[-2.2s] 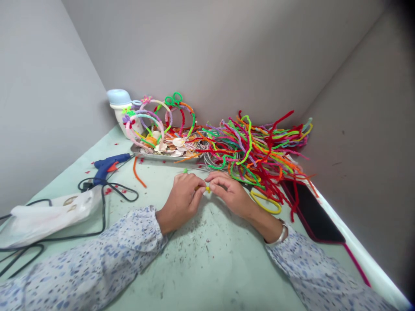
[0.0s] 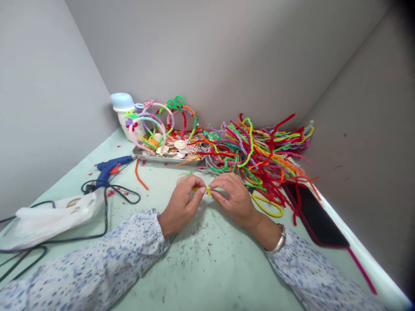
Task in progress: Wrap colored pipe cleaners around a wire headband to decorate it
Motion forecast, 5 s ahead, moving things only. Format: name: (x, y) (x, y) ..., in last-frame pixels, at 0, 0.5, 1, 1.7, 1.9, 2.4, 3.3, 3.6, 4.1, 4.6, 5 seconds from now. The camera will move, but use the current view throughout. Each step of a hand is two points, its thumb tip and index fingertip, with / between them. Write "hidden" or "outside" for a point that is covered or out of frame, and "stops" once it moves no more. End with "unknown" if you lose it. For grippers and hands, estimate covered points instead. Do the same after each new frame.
wire headband wrapped in green, pink and yellow: (208, 190) (209, 190) (210, 190) (209, 192) (209, 191) (207, 188) (207, 187) (207, 189) (210, 194) (213, 179) (201, 186)
left hand: (204, 188)/(205, 190) (205, 188)/(206, 190) (206, 189)/(206, 191) (206, 191)/(207, 193) (206, 189)/(206, 192) (203, 187)/(205, 189) (204, 188)/(206, 189) (204, 190)/(206, 192) (206, 193)/(210, 194) (193, 179)/(191, 176) (207, 187)/(207, 189)
right hand: (211, 190)/(209, 189) (211, 191)/(209, 190) (212, 191)/(211, 190) (212, 189)/(211, 193) (212, 188)/(211, 191) (211, 189)/(210, 188) (212, 189)/(208, 187) (210, 189)/(209, 189) (210, 194)/(211, 197) (216, 183)/(217, 184) (207, 197)/(206, 194)

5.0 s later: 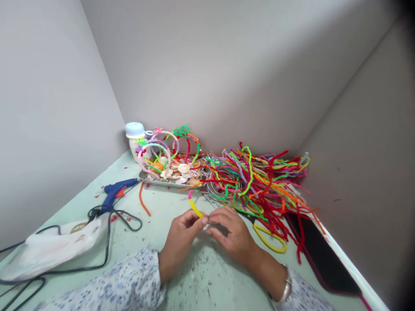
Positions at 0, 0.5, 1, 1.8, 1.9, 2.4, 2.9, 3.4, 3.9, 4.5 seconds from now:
wire headband wrapped in green, pink and yellow: (202, 217) (201, 218) (204, 217) (223, 193) (221, 193) (219, 195) (218, 194) (210, 213) (206, 219) (206, 217)
left hand: (208, 219)/(208, 221) (205, 218)/(200, 227) (207, 218)/(204, 223) (191, 202)/(191, 197) (193, 203)/(197, 201) (195, 202)/(200, 214) (198, 206)/(197, 220) (202, 207)/(202, 221) (209, 212)/(206, 226) (208, 210)/(201, 221)
right hand: (208, 229)/(207, 226) (212, 227)/(205, 227) (210, 226)/(205, 225) (240, 206)/(231, 207) (236, 202)/(229, 208) (231, 199)/(226, 198) (231, 199)/(226, 199) (217, 212)/(210, 213) (210, 219)/(209, 219) (213, 216)/(209, 215)

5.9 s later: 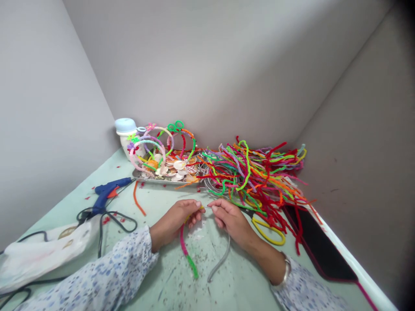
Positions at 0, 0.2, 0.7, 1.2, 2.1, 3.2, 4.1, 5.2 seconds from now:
wire headband wrapped in green, pink and yellow: (204, 210) (203, 211) (203, 211) (206, 200) (207, 200) (206, 199) (207, 200) (210, 202)
left hand: (205, 203)/(204, 213) (205, 206)/(201, 214) (206, 207)/(201, 216) (199, 198)/(204, 208) (197, 197)/(201, 208) (195, 196)/(200, 205) (196, 196)/(200, 206) (200, 200)/(203, 211)
right hand: (212, 206)/(208, 208) (211, 207)/(207, 209) (211, 208)/(206, 210) (219, 200)/(213, 201) (218, 201)/(215, 201) (233, 163)/(232, 161) (236, 157)/(236, 159) (302, 102)/(299, 104)

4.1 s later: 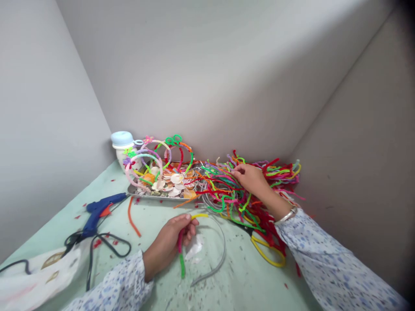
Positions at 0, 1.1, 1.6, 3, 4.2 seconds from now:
wire headband wrapped in green, pink and yellow: (206, 216) (209, 219) (210, 219) (212, 223) (212, 224)
light lavender pipe cleaner: hidden (287, 127) (295, 130) (293, 106) hidden
left hand: (194, 215)/(199, 225) (199, 219)/(202, 231) (201, 225)/(202, 237) (193, 222)/(195, 216) (199, 147)/(203, 150)
right hand: (234, 171)/(234, 174) (296, 125)/(293, 127) (313, 132)/(313, 133) (298, 114)/(292, 110) (238, 185)/(235, 179)

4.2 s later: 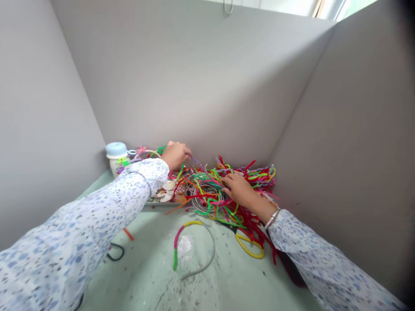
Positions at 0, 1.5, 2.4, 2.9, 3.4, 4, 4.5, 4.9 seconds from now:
purple pipe cleaner: (202, 168) (234, 200) (197, 211) (193, 224) (194, 227) (187, 217) (184, 213) (175, 210)
left hand: (189, 156)/(192, 158) (200, 231)/(205, 236) (198, 234)/(198, 232) (193, 228)/(193, 236) (196, 233)/(196, 240) stops
right hand: (224, 189)/(222, 183) (209, 219)/(206, 228) (199, 239)/(204, 250) (198, 245)/(204, 254) (199, 236)/(201, 243) (201, 239)/(202, 244) stops

